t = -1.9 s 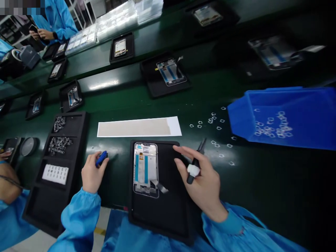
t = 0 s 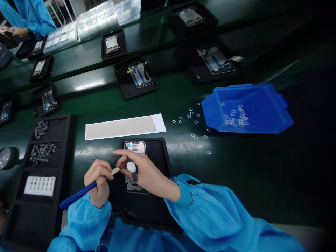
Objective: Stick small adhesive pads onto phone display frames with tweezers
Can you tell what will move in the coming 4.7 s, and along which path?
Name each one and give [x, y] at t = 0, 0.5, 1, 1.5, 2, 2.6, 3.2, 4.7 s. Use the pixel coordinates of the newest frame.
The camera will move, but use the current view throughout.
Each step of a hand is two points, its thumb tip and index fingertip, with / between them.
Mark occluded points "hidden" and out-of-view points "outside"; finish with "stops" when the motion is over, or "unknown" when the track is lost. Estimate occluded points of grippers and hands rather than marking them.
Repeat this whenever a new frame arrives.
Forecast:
blue pen-shaped tool with cream tip: [88, 188] [94, 161] [93, 167] [103, 159] [98, 158] [128, 160] [136, 152] [116, 152]
black tweezers with white wrap: [131, 166] [140, 156] [142, 159] [162, 151] [166, 174] [174, 161] [164, 154] [164, 155]
small black component: [120, 168] [121, 156] [122, 155] [126, 158] [126, 157] [147, 155] [149, 151] hidden
left hand: [97, 175]/[110, 180] [102, 159]/[101, 156] [105, 160]/[102, 160] [108, 157]/[106, 155] [111, 156]/[103, 154] [141, 159]/[139, 155] [148, 153]/[147, 149] [129, 147]/[133, 149]
right hand: [123, 169]/[112, 155] [126, 158]/[125, 147] [129, 157]/[126, 147] [155, 148]/[155, 137] [164, 164]/[155, 158] [166, 160]/[157, 155] [160, 151]/[153, 146] [160, 152]/[153, 147]

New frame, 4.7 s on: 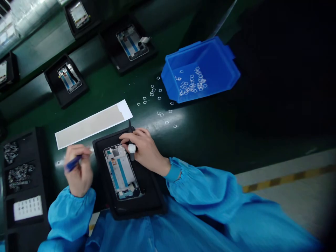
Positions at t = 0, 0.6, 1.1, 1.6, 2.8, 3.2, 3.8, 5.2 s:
blue pen-shaped tool with cream tip: [74, 163] [118, 158] [107, 150] [109, 151] outside [11, 135] [24, 113] [148, 210]
black tweezers with white wrap: [131, 145] [149, 139] [136, 147] [133, 149] [145, 138] [132, 141] [133, 139] [140, 139]
black tray with phone display frame: [129, 174] [129, 174] [129, 174] [129, 174] [2, 139] outside outside outside
black tray with yellow-tabbed phone display frame: [66, 80] [66, 80] [66, 80] [66, 80] [66, 80] [66, 80] [66, 80] [129, 178]
left hand: [90, 152]/[94, 152] [107, 155]/[114, 147] [102, 151]/[109, 142] [103, 151]/[109, 143] [16, 156]/[19, 149] unknown
right hand: [128, 143]/[119, 141] [135, 136]/[128, 130] [121, 147]/[127, 149] [121, 149]/[126, 152] [132, 135]/[132, 134] [119, 140]/[115, 139] [120, 140]/[116, 136] [136, 139]/[125, 132]

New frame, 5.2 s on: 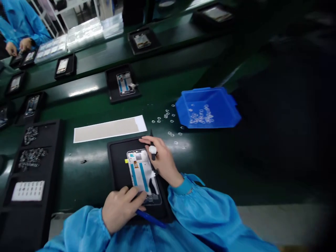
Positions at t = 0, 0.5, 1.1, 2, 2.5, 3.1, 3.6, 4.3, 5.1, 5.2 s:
blue pen-shaped tool with cream tip: [149, 218] [82, 167] [86, 175] [47, 191] [81, 198] [82, 186] [81, 182] [84, 186] [90, 173] [91, 176]
black tweezers with white wrap: [153, 148] [146, 157] [108, 159] [115, 160] [116, 167] [127, 163] [130, 162] [133, 163] [152, 157] [142, 160]
small black component: [83, 162] [89, 164] [96, 166] [108, 164] [108, 167] [113, 164] [113, 162] [116, 162] [123, 160] [123, 160]
left hand: [145, 206]/[145, 194] [86, 167]/[84, 160] [93, 168]/[93, 165] [53, 183]/[78, 179] [96, 184]/[102, 181] [101, 171]/[96, 173] [102, 171]/[84, 168] [105, 172]/[91, 171] [110, 165]/[102, 165] [111, 166]/[103, 166]
right hand: [149, 147]/[141, 139] [137, 152]/[131, 147] [94, 166]/[95, 156] [109, 164]/[102, 154] [111, 167]/[100, 158] [112, 165]/[111, 153] [115, 164]/[114, 153] [119, 164]/[118, 152] [142, 156]/[143, 144] [128, 162]/[129, 152]

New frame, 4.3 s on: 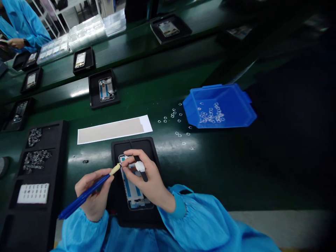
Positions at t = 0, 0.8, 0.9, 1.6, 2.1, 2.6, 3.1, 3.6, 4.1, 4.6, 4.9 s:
blue pen-shaped tool with cream tip: [89, 192] [96, 177] [96, 181] [101, 168] [100, 166] [116, 159] [120, 158] [125, 160] [129, 167] [116, 164] [135, 171]
black tweezers with white wrap: [140, 167] [161, 161] [150, 164] [183, 149] [174, 142] [145, 153] stops
small black component: [121, 165] [130, 163] [131, 162] [135, 167] [129, 160] [137, 154] [139, 153] [140, 153] [140, 153] hidden hidden
left hand: [111, 176]/[96, 175] [116, 169]/[107, 169] [117, 170]/[109, 171] [116, 166]/[107, 164] [110, 162]/[109, 162] [125, 159]/[123, 154] [129, 158]/[128, 153] [133, 158]/[134, 155] [135, 162]/[137, 159] [119, 159]/[122, 159] [125, 165]/[131, 157]
right hand: [125, 168]/[124, 155] [151, 159]/[151, 147] [135, 166]/[135, 155] [171, 142]/[174, 132] [166, 134]/[163, 129] [148, 155]/[135, 149] [149, 155]/[137, 149] [147, 154]/[137, 148] [149, 155]/[138, 149] [148, 154]/[137, 149] [146, 153]/[137, 149]

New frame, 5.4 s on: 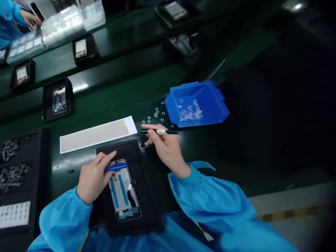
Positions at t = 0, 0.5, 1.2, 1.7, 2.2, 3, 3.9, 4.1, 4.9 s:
blue pen-shaped tool with cream tip: [116, 167] [129, 140] [129, 139] [109, 151] [115, 154] [116, 155] [120, 156] [119, 156] [74, 176]
black tweezers with white wrap: [159, 132] [144, 118] [142, 120] [143, 155] [137, 156] [136, 156] [135, 160] [135, 160] [176, 152]
black tray with yellow-tabbed phone display frame: [129, 188] [129, 188] [129, 188] [129, 188] [129, 188] [129, 188] [129, 188] [129, 188] [111, 167]
left hand: [110, 162]/[117, 151] [127, 141]/[127, 133] [129, 141]/[128, 132] [111, 151]/[111, 155] [114, 157]/[114, 160] [115, 158]/[114, 159] [116, 159]/[115, 158] [116, 159]/[115, 158] [85, 173]/[84, 156]
right hand: [146, 130]/[139, 127] [132, 119]/[136, 120] [132, 121]/[135, 123] [130, 154]/[134, 158] [124, 157]/[128, 161] [124, 157]/[127, 161] [123, 160]/[126, 164] [123, 159]/[127, 164] [162, 146]/[162, 145]

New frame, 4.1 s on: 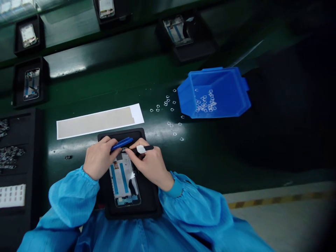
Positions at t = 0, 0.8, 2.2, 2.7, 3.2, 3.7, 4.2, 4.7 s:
blue pen-shaped tool with cream tip: [121, 144] [71, 163] [58, 188] [62, 164] [69, 171] [78, 179] [78, 165] [36, 224]
black tweezers with white wrap: [140, 149] [190, 142] [172, 141] [149, 149] [103, 172] [106, 162] [111, 154] [114, 160]
black tray with yellow-tabbed phone display frame: [130, 174] [114, 155] [74, 74] stops
black tray with phone display frame: [30, 83] [30, 83] [103, 168] [129, 185] [122, 178] stops
small black component: hidden hidden hidden hidden [87, 171] [89, 167] [93, 164] [97, 163]
left hand: [118, 147]/[116, 146] [84, 160]/[83, 142] [80, 188]/[76, 169] [65, 164]/[63, 159] [90, 170]/[91, 169] [89, 168]/[91, 166] [81, 161]/[83, 156] [42, 218]/[77, 191]
right hand: [127, 148]/[130, 153] [175, 135]/[174, 135] [164, 130]/[162, 119] [136, 145]/[136, 134] [88, 174]/[81, 165] [88, 170]/[89, 157] [95, 164]/[95, 150] [102, 163]/[96, 149]

